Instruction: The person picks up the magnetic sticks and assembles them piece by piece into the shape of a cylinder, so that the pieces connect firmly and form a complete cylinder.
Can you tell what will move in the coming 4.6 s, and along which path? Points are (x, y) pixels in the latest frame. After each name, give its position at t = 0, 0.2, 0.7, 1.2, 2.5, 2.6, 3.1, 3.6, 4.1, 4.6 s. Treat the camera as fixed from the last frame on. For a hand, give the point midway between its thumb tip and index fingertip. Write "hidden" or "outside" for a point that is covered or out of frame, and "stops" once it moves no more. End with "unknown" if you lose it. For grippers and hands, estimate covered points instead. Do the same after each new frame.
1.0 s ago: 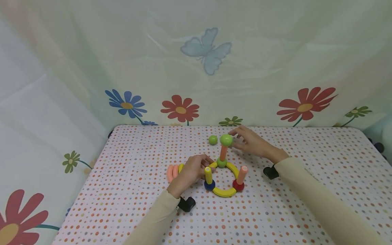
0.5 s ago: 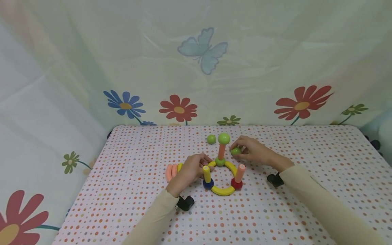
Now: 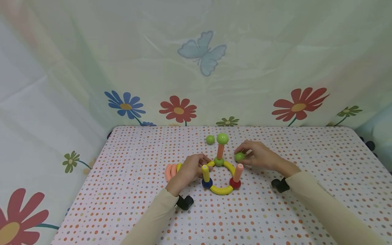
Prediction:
green magnetic ball: (239, 157) (247, 152) (246, 153) (243, 164) stops
green magnetic ball: (210, 140) (210, 140) (210, 140) (210, 140) (210, 140) (210, 140) (208, 147) (195, 161) (192, 165) (201, 162)
left hand: (220, 166) (221, 166) (220, 165) (220, 166) (216, 145) (218, 138) (220, 149) (209, 167) (205, 167) (213, 167)
right hand: (246, 158) (254, 155) (251, 158) (247, 171) (237, 184) stops

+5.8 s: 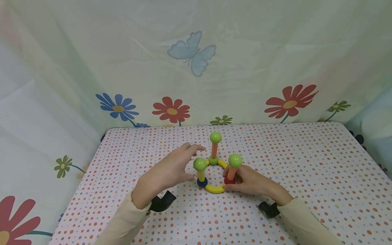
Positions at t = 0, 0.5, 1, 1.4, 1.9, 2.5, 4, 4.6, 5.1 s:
green magnetic ball: (235, 161) (235, 161) (235, 161) (235, 161) (235, 161) (235, 161) (235, 161) (235, 168) (218, 171)
green magnetic ball: (200, 164) (200, 164) (200, 164) (200, 164) (200, 164) (200, 162) (201, 160) (201, 157) (210, 141)
yellow curved magnetic stick: hidden (182, 166) (184, 164) (198, 144) (200, 143) (202, 141) (201, 143) (208, 142) (226, 139)
left hand: (207, 165) (189, 168) (193, 167) (208, 145) (212, 142) (210, 142) (213, 177) (214, 174) (216, 160)
right hand: (232, 182) (239, 181) (243, 141) (222, 139) (222, 137) (207, 165) (228, 157) (225, 163) (237, 168)

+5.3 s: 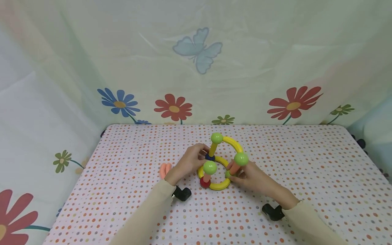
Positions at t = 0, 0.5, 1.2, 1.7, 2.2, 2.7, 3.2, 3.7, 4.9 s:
green magnetic ball: (209, 167) (200, 163) (200, 163) (200, 163) (200, 163) (200, 163) (200, 163) (199, 162) (198, 158)
pink curved magnetic stick: (168, 169) (170, 171) (172, 174) (175, 168) (178, 162) (197, 142) stops
left hand: (218, 157) (215, 156) (182, 162) (184, 171) (191, 161) (212, 140) (214, 140) (213, 139) (210, 175)
right hand: (237, 174) (241, 173) (228, 141) (224, 140) (224, 139) (223, 139) (224, 137) (206, 169) (231, 144)

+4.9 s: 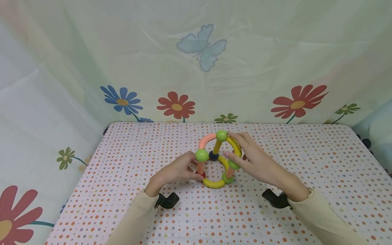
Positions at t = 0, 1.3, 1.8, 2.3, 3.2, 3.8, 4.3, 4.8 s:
green magnetic ball: (202, 156) (202, 156) (200, 157) (205, 143) (217, 138) stops
green magnetic ball: (222, 136) (222, 136) (217, 135) (237, 147) (238, 163) stops
yellow curved magnetic stick: (236, 146) (236, 146) (232, 144) (236, 164) (221, 172) stops
pink curved magnetic stick: (206, 140) (206, 140) (202, 140) (221, 138) (233, 143) stops
pink curved magnetic stick: (165, 170) (165, 170) (165, 170) (165, 170) (166, 169) (167, 168) (190, 150) (202, 143)
left hand: (213, 174) (194, 168) (212, 174) (214, 163) (191, 156) (179, 166) (205, 148) (217, 142)
right hand: (234, 143) (243, 141) (222, 155) (233, 164) (249, 139) (224, 141) stops

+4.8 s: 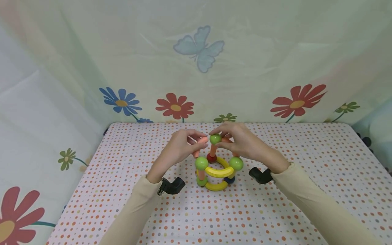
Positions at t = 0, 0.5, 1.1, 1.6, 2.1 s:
left hand: (215, 142) (214, 140) (214, 140) (211, 140) (211, 173)
right hand: (223, 143) (221, 140) (207, 168) (213, 155) (245, 169)

